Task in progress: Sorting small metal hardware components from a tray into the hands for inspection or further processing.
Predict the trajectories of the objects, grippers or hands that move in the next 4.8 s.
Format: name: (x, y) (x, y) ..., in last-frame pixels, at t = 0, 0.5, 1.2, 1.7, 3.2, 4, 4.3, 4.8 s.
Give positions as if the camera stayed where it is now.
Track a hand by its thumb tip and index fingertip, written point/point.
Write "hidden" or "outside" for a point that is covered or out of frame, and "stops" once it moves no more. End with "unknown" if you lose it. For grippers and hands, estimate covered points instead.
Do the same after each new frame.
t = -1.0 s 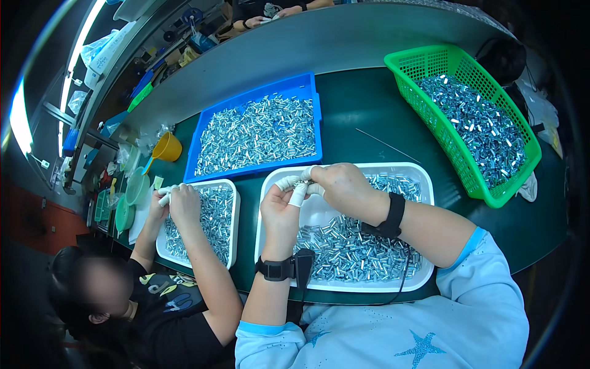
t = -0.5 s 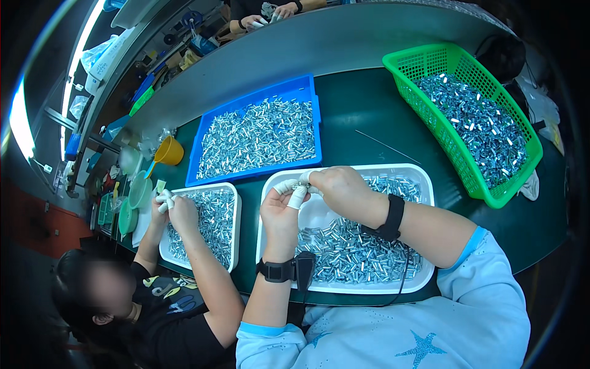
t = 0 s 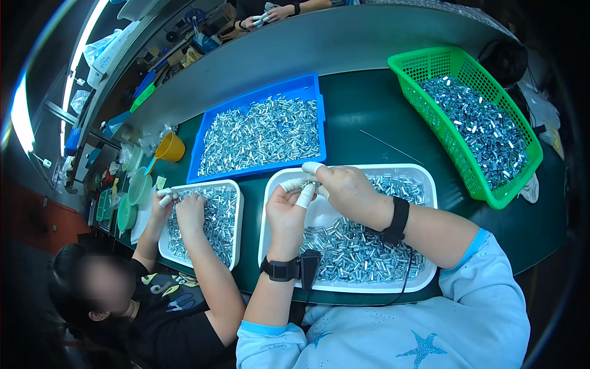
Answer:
right hand: (320, 188)/(308, 167) (314, 184)/(308, 163) (317, 195)/(309, 165) (318, 190)/(303, 164) (314, 190)/(302, 155) (315, 191)/(304, 155) (316, 187)/(307, 153) (316, 183)/(309, 151)

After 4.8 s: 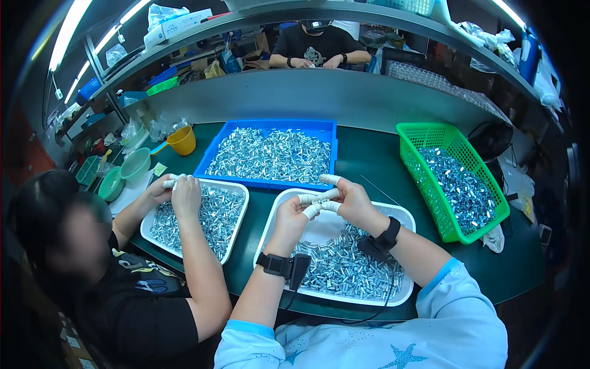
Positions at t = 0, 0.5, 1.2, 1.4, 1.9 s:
left hand: (319, 206)/(318, 201) (311, 198)/(312, 194) (319, 183)/(316, 176) (349, 179)/(347, 172) (362, 189)/(358, 177)
right hand: (321, 205)/(321, 178) (314, 199)/(312, 179) (386, 239)/(379, 223) (391, 274)/(393, 250) (396, 273)/(401, 253)

